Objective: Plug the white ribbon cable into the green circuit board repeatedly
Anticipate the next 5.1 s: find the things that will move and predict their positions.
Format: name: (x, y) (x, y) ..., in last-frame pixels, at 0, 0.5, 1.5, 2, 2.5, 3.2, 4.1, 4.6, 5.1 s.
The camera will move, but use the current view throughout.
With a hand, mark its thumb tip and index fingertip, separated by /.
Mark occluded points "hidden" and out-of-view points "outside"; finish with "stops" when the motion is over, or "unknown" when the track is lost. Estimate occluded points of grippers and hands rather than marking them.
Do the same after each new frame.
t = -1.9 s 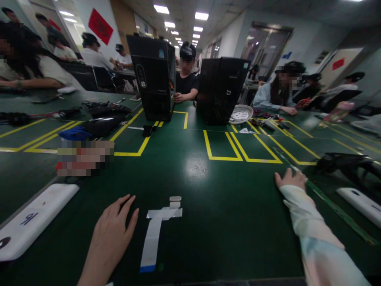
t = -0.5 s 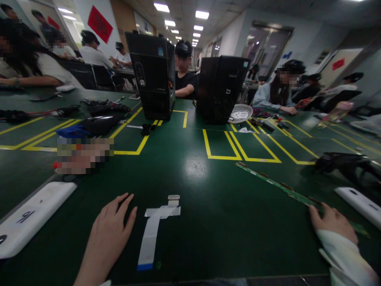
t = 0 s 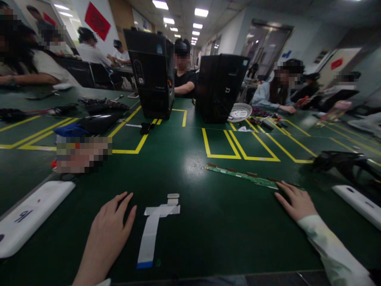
long green circuit board: (255, 180) (200, 172) (169, 175) stops
white ribbon cable with blue tip: (152, 222) (152, 222) (152, 222) (152, 222) (155, 220) (177, 201) stops
left hand: (135, 208)/(130, 195) (135, 208)/(130, 195) (135, 208)/(130, 194) (136, 209)/(133, 194) (175, 221)/(179, 203) (196, 210)/(196, 192) (197, 208)/(195, 190) (195, 205)/(195, 190) (195, 204)/(197, 189)
right hand: (277, 193)/(276, 183) (221, 182)/(222, 171) (201, 193)/(196, 180) stops

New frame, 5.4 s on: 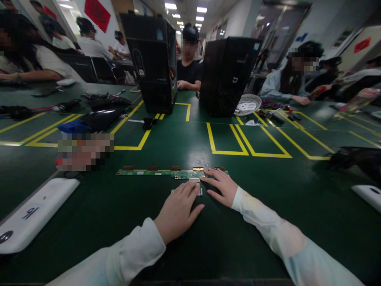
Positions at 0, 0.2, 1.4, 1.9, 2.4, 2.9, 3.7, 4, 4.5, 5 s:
long green circuit board: (173, 172) (173, 172) (173, 172) (173, 172) (174, 174) (225, 183) hidden hidden (324, 185) (327, 188)
white ribbon cable with blue tip: (180, 198) (180, 199) (179, 202) (179, 202) (180, 202) (226, 213) hidden hidden (296, 178) (296, 185)
left hand: (202, 205)/(200, 187) (199, 199)/(200, 185) (142, 210)/(136, 192) (143, 203)/(141, 191) stops
right hand: (209, 190)/(201, 179) (208, 191)/(201, 179) (208, 190)/(201, 178) (204, 195)/(196, 182) (200, 201)/(192, 185) (248, 220)/(239, 200) unknown

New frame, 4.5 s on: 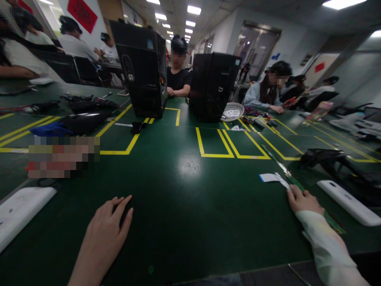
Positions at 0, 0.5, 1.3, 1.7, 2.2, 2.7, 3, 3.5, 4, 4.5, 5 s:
long green circuit board: (294, 181) (296, 183) (296, 183) (296, 183) (296, 183) (296, 183) (296, 183) (300, 184) (283, 185) (255, 182) (208, 178)
white ribbon cable with blue tip: (274, 177) (275, 183) (234, 195) (182, 208) (146, 222) (143, 226) stops
right hand: (289, 187)/(291, 187) (290, 191)/(291, 188) (248, 194)/(240, 186) (195, 203)/(186, 193) (157, 237)/(156, 209) (205, 178)/(207, 164) (271, 166)/(281, 165) (276, 170)/(285, 171) (274, 187)/(273, 181) (254, 191)/(249, 180) (210, 195)/(204, 181)

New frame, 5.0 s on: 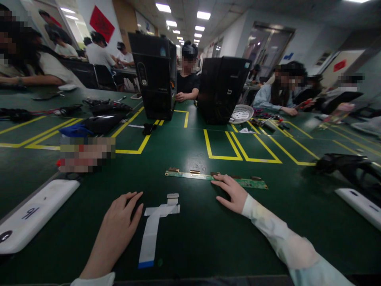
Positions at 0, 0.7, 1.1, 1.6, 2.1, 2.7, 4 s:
long green circuit board: (216, 179) (192, 176) (191, 177) (183, 175) (179, 175) stops
white ribbon cable with blue tip: (153, 222) (153, 222) (153, 222) (153, 222) (153, 222) (160, 218) (181, 201)
left hand: (141, 206)/(139, 193) (141, 206)/(139, 193) (141, 206)/(140, 194) (141, 206)/(139, 193) (148, 209)/(151, 195) (180, 220)/(188, 201) (201, 204)/(203, 191)
right hand: (218, 197)/(212, 182) (195, 196)/(189, 181) (220, 187)/(213, 178) (211, 189)/(203, 180) stops

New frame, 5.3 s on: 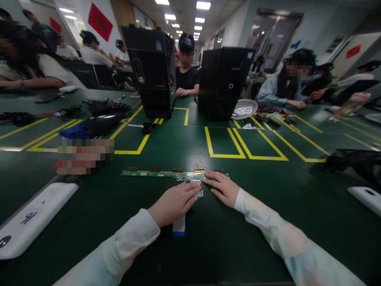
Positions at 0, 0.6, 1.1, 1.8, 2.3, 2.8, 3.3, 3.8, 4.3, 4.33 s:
long green circuit board: (176, 175) (176, 175) (176, 175) (176, 175) (176, 175) (176, 175) (176, 175) (176, 175) (174, 185) (174, 185)
white ribbon cable with blue tip: (180, 202) (181, 204) (180, 210) (179, 212) (179, 211) (179, 212) (178, 213) stops
left hand: (197, 198)/(202, 187) (199, 208)/(204, 192) (200, 214)/(203, 198) (206, 219)/(203, 195) (194, 202)/(197, 194) (190, 196)/(191, 200) (188, 191)/(188, 196) (173, 189)/(174, 188) (125, 211)/(122, 199) (124, 210)/(121, 198)
right hand: (212, 189)/(203, 181) (212, 192)/(203, 182) (212, 196)/(202, 185) (212, 197)/(201, 185) (212, 197)/(201, 185) (211, 196)/(202, 186) (201, 207)/(193, 192) (201, 207)/(193, 191) (203, 204)/(193, 190) (203, 205)/(193, 190)

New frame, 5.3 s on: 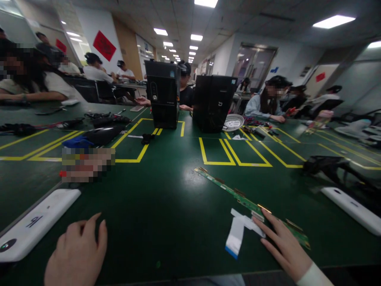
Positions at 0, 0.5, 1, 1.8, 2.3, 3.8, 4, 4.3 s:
long green circuit board: (244, 202) (273, 194) (297, 188) stops
white ribbon cable with blue tip: (238, 226) (261, 202) (276, 185) (263, 189) (188, 194) (156, 221) stops
left hand: (105, 227)/(97, 219) (132, 216)/(126, 226) (134, 217)/(129, 226) (137, 216)/(132, 225) (137, 215)/(133, 224) (133, 213)/(127, 225) stops

